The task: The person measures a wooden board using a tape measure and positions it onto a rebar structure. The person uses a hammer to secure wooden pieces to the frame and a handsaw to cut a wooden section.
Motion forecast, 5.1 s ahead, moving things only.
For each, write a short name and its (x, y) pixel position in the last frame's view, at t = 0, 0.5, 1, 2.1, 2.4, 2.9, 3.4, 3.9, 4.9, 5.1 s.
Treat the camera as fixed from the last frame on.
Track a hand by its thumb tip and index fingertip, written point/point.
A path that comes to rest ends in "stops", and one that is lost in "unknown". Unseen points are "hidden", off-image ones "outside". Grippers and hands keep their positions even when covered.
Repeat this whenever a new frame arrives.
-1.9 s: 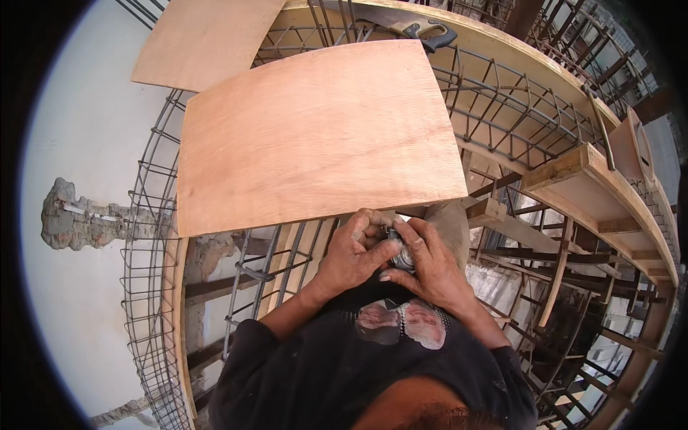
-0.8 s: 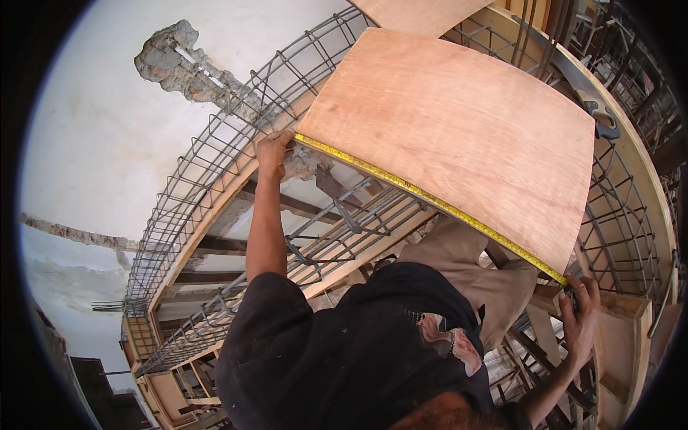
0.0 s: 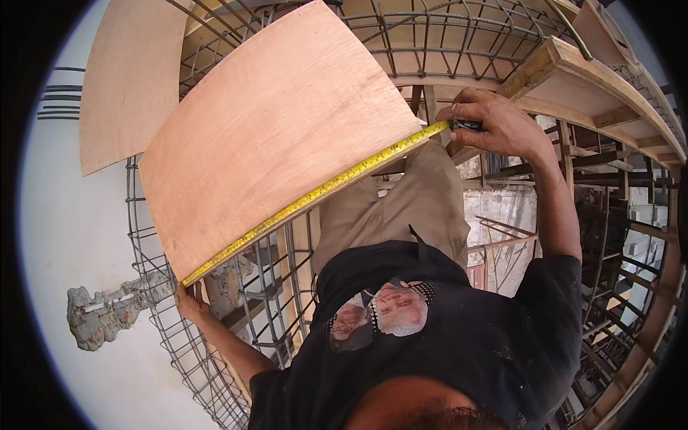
yellow tape measure: (464, 126) (447, 126) (436, 130) (436, 140) (465, 183) (447, 216) (617, 81) hidden hidden hidden
timber-framed plywood panel: (274, 145) (274, 145) (274, 145) (274, 145) (274, 145) (274, 145) (262, 134) (267, 140) (297, 128) (300, 129)
left hand: (179, 283)/(182, 280) (174, 284)/(179, 280) (174, 283)/(179, 281) (169, 286)/(174, 283) (145, 293)/(149, 284) (389, 203)/(381, 186) (353, 179)/(354, 139) (343, 204)/(351, 149) (207, 85)/(197, 89) (211, 75)/(199, 93)
right hand: (457, 135)/(444, 115) (447, 137)/(434, 116) (446, 141)/(432, 118) (451, 144)/(436, 123) (470, 187)/(452, 154) (429, 236)/(436, 183) (610, 71)/(616, 63) (603, 17)/(604, 17) (362, 223)/(352, 195) (329, 226)/(336, 202)

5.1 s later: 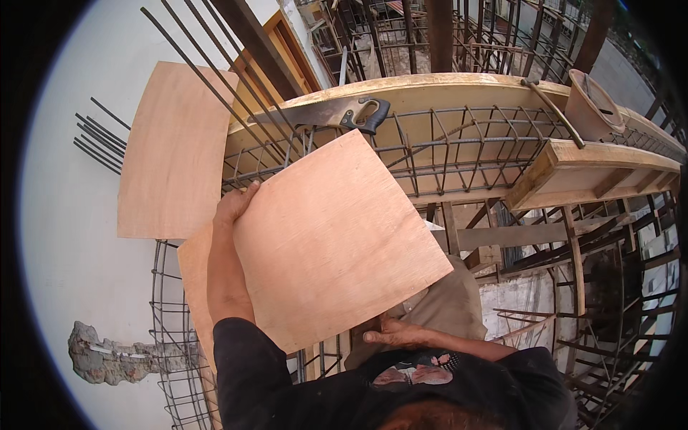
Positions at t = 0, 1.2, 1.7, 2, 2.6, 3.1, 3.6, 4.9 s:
timber-framed plywood panel: (331, 242) (529, 97) (531, 147) (510, 151) (432, 233) (446, 282) (469, 207) (430, 191)
left hand: (258, 183)/(242, 195) outside (368, 148)/(393, 133) (401, 249)/(436, 212) (461, 416)/(497, 351) (479, 266)/(498, 248) (469, 134)/(483, 128) (432, 171)/(440, 168)
right hand: (365, 336)/(367, 313) (660, 242)/(642, 184) (675, 186)/(662, 142) (630, 83)/(608, 80) (500, 176)/(491, 180) (588, 380)/(599, 269) (663, 230)/(675, 184) (559, 193)/(572, 169)

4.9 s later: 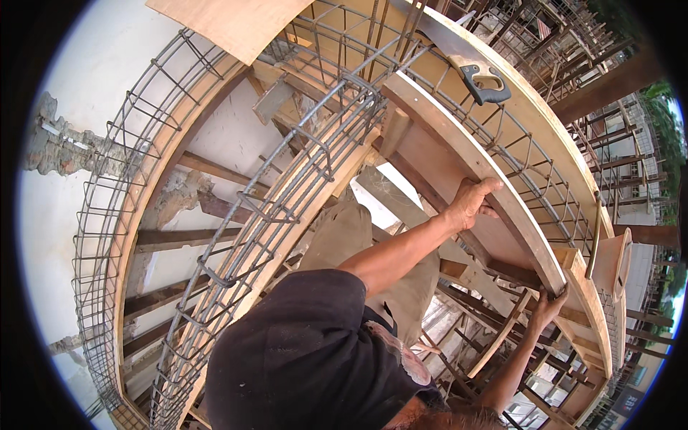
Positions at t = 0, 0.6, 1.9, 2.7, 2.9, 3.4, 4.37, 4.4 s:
timber-framed plywood panel: (473, 188) (489, 194) (511, 217) (500, 226) (499, 225) (500, 225) (513, 224) (512, 223)
wooden-handled hammer: (596, 232) (596, 232) (594, 223) (470, 316) (484, 343) (478, 274) (506, 303) (510, 309)
left hand: (498, 181)/(500, 183) (495, 160)/(494, 158) (519, 230)/(536, 211) (516, 215)/(533, 189) (514, 213)/(534, 183) (513, 209)/(535, 183) (513, 220)/(534, 197) (513, 221)/(534, 194)
right hand: (544, 286)/(566, 281) (546, 274)/(561, 277) (586, 245)/(591, 244) (455, 321)/(445, 315) (472, 341)/(464, 333) (469, 278)/(460, 275) (489, 307)/(479, 305) (493, 312)/(483, 309)

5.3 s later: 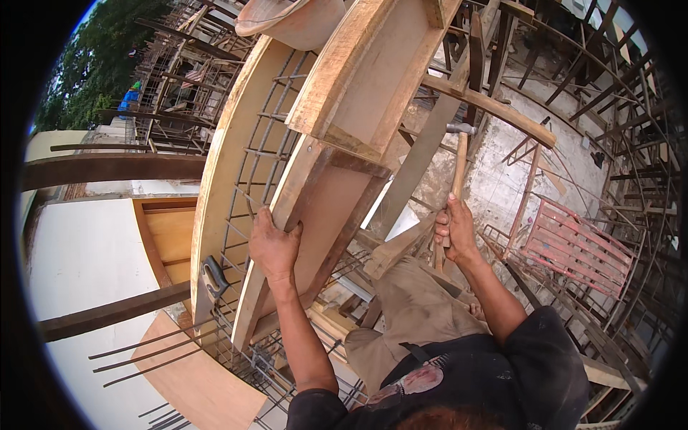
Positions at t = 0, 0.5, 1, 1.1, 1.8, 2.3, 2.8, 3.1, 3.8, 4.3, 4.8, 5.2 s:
timber-framed plywood panel: (306, 231) (317, 228) (306, 227) (304, 230) (294, 263) (284, 252) (286, 244) (305, 235) (298, 236) (292, 248) (283, 301) (279, 324)
wooden-handled hammer: (458, 174) (442, 187) (442, 183) (455, 184) (376, 132) (317, 119) (320, 123) (383, 160) (401, 183) (371, 270) (356, 324) (356, 325)
left hand: (298, 223)/(268, 208) (294, 225)/(263, 211) (299, 251)/(259, 216) (288, 275)/(249, 244) (284, 316)/(258, 306) (276, 302)/(249, 295) (278, 297)/(252, 290) (287, 295)/(260, 287) (288, 297)/(259, 286) (288, 303)/(246, 282) (273, 341)/(240, 332) (273, 341)/(246, 334)
right hand: (444, 194)/(440, 208) (423, 201)/(419, 209) (427, 223)/(434, 223) (427, 218)/(434, 213) (317, 193)/(336, 183) (283, 185)/(304, 181) (287, 186)/(303, 183) (357, 210)/(364, 196) (378, 223)/(387, 227) (395, 305)/(404, 288) (378, 320)/(370, 306) (368, 319)/(362, 306)

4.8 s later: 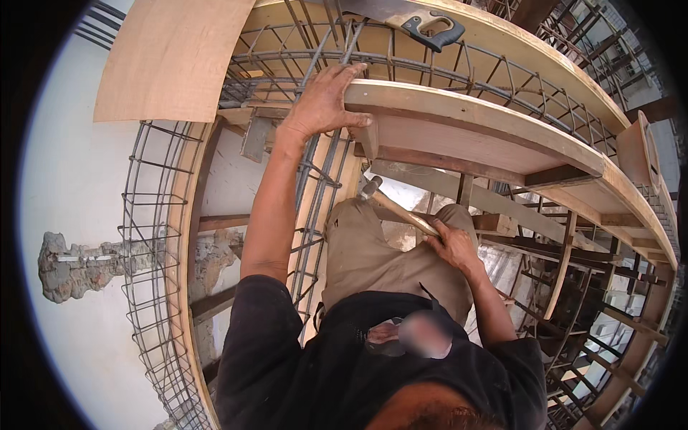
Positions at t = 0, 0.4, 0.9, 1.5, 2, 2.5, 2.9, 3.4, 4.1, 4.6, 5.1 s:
timber-framed plywood panel: (462, 138) (436, 137) (427, 143) (422, 137) (418, 135) (424, 135) (430, 134) (436, 130) (461, 125) (498, 135) (502, 135)
wooden-handled hammer: (401, 211) (376, 205) (387, 193) (393, 198) (396, 173) (392, 178) (398, 165) (392, 173) (404, 189) (476, 194) (482, 192)
left hand: (365, 119)/(361, 67) (372, 121)/(351, 75) (385, 114)/(362, 74) (374, 108)/(351, 70) (375, 101)/(350, 61) (380, 97)/(356, 58) (383, 91)/(353, 50) (379, 87)/(348, 47) (369, 85)/(339, 51) (476, 110)/(493, 69) (463, 117)/(469, 91)
right hand: (426, 237)/(431, 221) (403, 220)/(408, 206) (414, 200)/(416, 185) (422, 203)/(427, 191) (418, 183)/(429, 175) (420, 187)/(430, 180) (421, 180)/(432, 174) (418, 183)/(429, 175) (412, 209)/(412, 211) (473, 189)/(465, 188) (474, 186)/(465, 188)

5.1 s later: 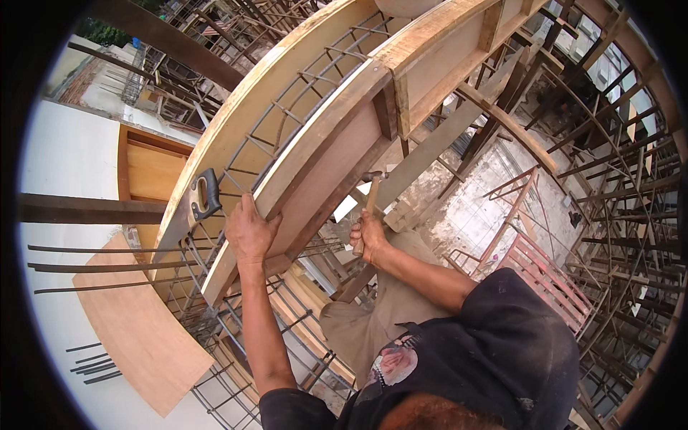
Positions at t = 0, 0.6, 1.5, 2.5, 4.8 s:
timber-framed plywood panel: (310, 177) (309, 177) (309, 174) (327, 189) (188, 393)
wooden-handled hammer: (370, 204) (370, 117) (398, 25) (372, 12) hidden
left hand: (277, 215)/(253, 204) (266, 217)/(244, 201) (269, 214)/(246, 202) (274, 252)/(259, 232) unknown
right hand: (362, 209)/(359, 219) (400, 156)/(416, 149) (431, 51)/(434, 45) (400, 137)/(408, 113) (136, 93)/(165, 22)

